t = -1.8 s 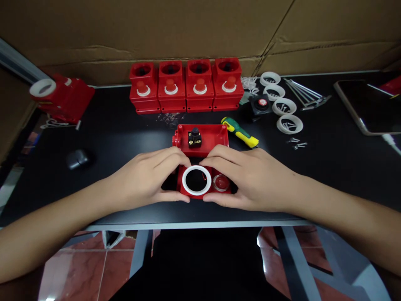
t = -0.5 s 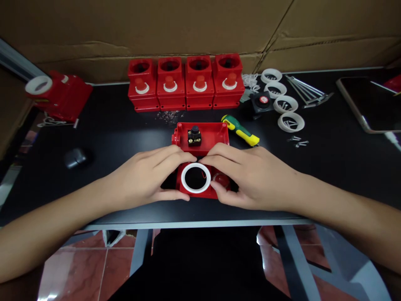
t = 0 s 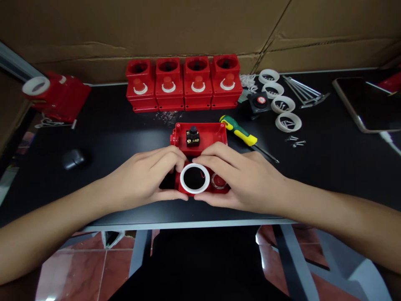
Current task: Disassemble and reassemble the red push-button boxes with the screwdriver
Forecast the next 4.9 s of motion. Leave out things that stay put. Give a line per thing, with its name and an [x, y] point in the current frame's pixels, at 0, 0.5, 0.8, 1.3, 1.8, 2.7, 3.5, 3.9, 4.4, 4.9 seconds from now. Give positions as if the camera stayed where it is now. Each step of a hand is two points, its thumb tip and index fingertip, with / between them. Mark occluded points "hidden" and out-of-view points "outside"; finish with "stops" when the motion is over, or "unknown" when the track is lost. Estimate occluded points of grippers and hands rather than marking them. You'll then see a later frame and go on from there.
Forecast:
white plastic ring: [194, 178] [346, 118] [314, 137] [304, 143] [301, 140] stops
red box lid with round hole: [205, 180] [203, 179] [203, 179] [203, 177] [202, 178] [199, 147] [199, 140] [198, 146] stops
red box base with black switch: [199, 138] [199, 138] [199, 138] [199, 138] [199, 138] [199, 138] [198, 154] [197, 159] [198, 161] [199, 162]
left hand: [191, 201]/[178, 175] [190, 196]/[175, 175] [188, 194]/[174, 175] [188, 194]/[173, 175] [188, 192]/[174, 175] [180, 166]/[153, 157] [180, 166]/[176, 120] [182, 170]/[180, 133] [181, 168]/[180, 134] [178, 169]/[182, 133]
right hand: [193, 191]/[194, 166] [326, 134]/[328, 122] [300, 141]/[303, 138] [287, 149]/[297, 144] [290, 146]/[296, 134] [220, 158]/[214, 118] [211, 157]/[204, 124] [210, 164]/[201, 131] stops

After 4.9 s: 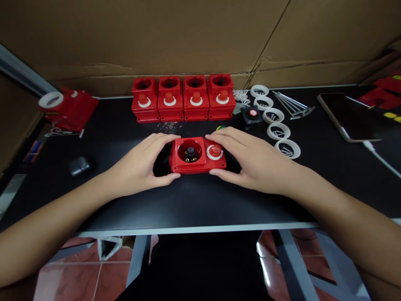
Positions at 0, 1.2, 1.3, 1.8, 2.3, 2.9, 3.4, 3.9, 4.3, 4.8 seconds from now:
red box lid with round hole: [199, 154] [199, 155] [198, 156] [132, 146] [112, 133] [118, 118] [117, 102] [118, 98] stops
red box base with black switch: [198, 169] [198, 169] [197, 170] [138, 160] [114, 147] [127, 136] [122, 121] stops
red push-button box with white ring: [69, 110] [69, 110] [69, 110] [69, 110] [69, 110] [69, 110] [69, 110] [69, 110] [69, 110] [92, 112]
left hand: [179, 175]/[182, 142] [179, 176]/[181, 141] [181, 177]/[182, 140] [128, 171]/[119, 149] [92, 144]/[92, 106] [128, 142]/[102, 99] [121, 125]/[104, 92] [124, 121]/[102, 89] [70, 92]/[34, 74] unknown
right hand: [211, 170]/[200, 143] [222, 168]/[208, 140] [220, 168]/[207, 141] [210, 168]/[199, 146] [209, 169]/[197, 149] [210, 171]/[196, 153] [210, 173]/[196, 157] stops

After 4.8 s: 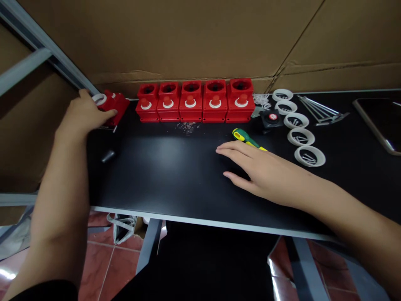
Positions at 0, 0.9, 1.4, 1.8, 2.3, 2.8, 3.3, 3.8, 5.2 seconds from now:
red push-button box with white ring: [128, 107] [171, 114] [200, 158] [210, 160] [213, 155] [210, 146] [201, 136] [200, 135] [198, 134]
small metal hammer with white string: [107, 128] [107, 128] [107, 128] [156, 145] [140, 129] [153, 154] [175, 178] [180, 187] [221, 176]
right hand: [225, 170]/[214, 155] [230, 161]/[219, 143] [220, 176]/[215, 142] [234, 168]/[215, 145] [238, 163]/[219, 135] [236, 148]/[225, 130] [218, 160]/[208, 143] [197, 211]/[177, 210] [220, 157]/[214, 158]

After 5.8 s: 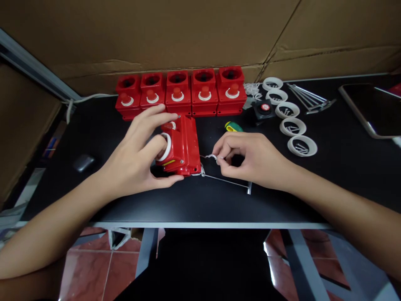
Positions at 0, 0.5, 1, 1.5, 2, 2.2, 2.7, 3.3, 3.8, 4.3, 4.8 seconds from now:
red push-button box with white ring: [180, 145] [170, 164] [176, 166] [178, 163] [177, 160] [178, 161] [179, 163] [180, 168] [181, 166] [161, 143] [144, 137]
small metal hammer with white string: [216, 178] [216, 178] [219, 178] [209, 176] [208, 175] [207, 177] [207, 177] [209, 183] [210, 182] [213, 178] [205, 165]
left hand: [180, 171]/[160, 161] [178, 194]/[170, 155] [185, 189]/[182, 152] [188, 192]/[179, 147] [191, 188]/[178, 147] [192, 189]/[178, 148] [192, 188]/[181, 149] [195, 194]/[185, 154] [198, 193]/[186, 153] [174, 159]/[162, 130] [155, 151]/[147, 112]
right hand: [218, 164]/[225, 166] [213, 173]/[226, 165] [206, 179]/[214, 170] [204, 193]/[212, 179] [200, 191]/[208, 182] [201, 192]/[207, 182] [200, 192]/[209, 180] [198, 198]/[220, 181] [198, 196]/[219, 179] [220, 165]/[230, 168] [239, 183]/[245, 181]

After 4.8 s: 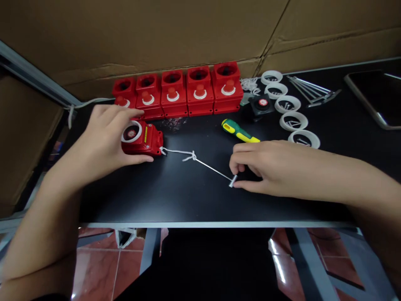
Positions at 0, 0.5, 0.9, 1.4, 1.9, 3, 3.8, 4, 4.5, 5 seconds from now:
red push-button box with white ring: [142, 139] [133, 138] stops
small metal hammer with white string: [204, 164] [202, 159] [200, 160] [198, 155] [198, 158] [190, 162] [188, 159] [189, 160] [189, 163] [189, 164]
left hand: [154, 152]/[143, 113] [185, 156]/[191, 148] [185, 159]/[190, 158] [185, 158]/[189, 154] [183, 154]/[187, 159] [183, 159]/[189, 160] [178, 160]/[185, 158] [177, 161]/[186, 159] [180, 156]/[182, 161] [184, 159]/[184, 164]
right hand: [239, 182]/[245, 179] [218, 164]/[219, 167] [225, 157]/[220, 164] [221, 162]/[218, 169] [218, 167]/[217, 175] [190, 166]/[191, 160] [193, 164]/[193, 167] [193, 164]/[193, 167] [193, 162]/[193, 166] [193, 164]/[195, 168]

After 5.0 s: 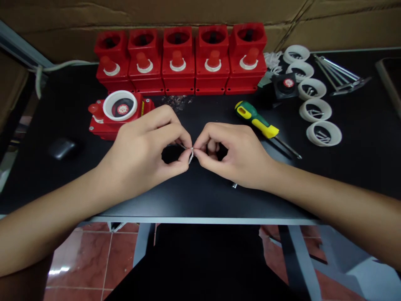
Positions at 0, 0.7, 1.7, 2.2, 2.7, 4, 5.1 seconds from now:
small metal hammer with white string: [192, 153] [192, 151] [190, 154] [190, 157] [191, 159] [196, 157] [207, 163]
left hand: [187, 147]/[188, 152] [187, 151]/[186, 155] [180, 154]/[181, 159] [183, 158]/[180, 161] [184, 160]/[178, 163] [182, 160]/[180, 160] [188, 155]/[190, 157]
right hand: [197, 152]/[200, 158] [198, 152]/[207, 161] [194, 154]/[197, 162] [196, 149]/[195, 159] [194, 150]/[194, 161] [200, 157]/[195, 155] [209, 140]/[214, 143]

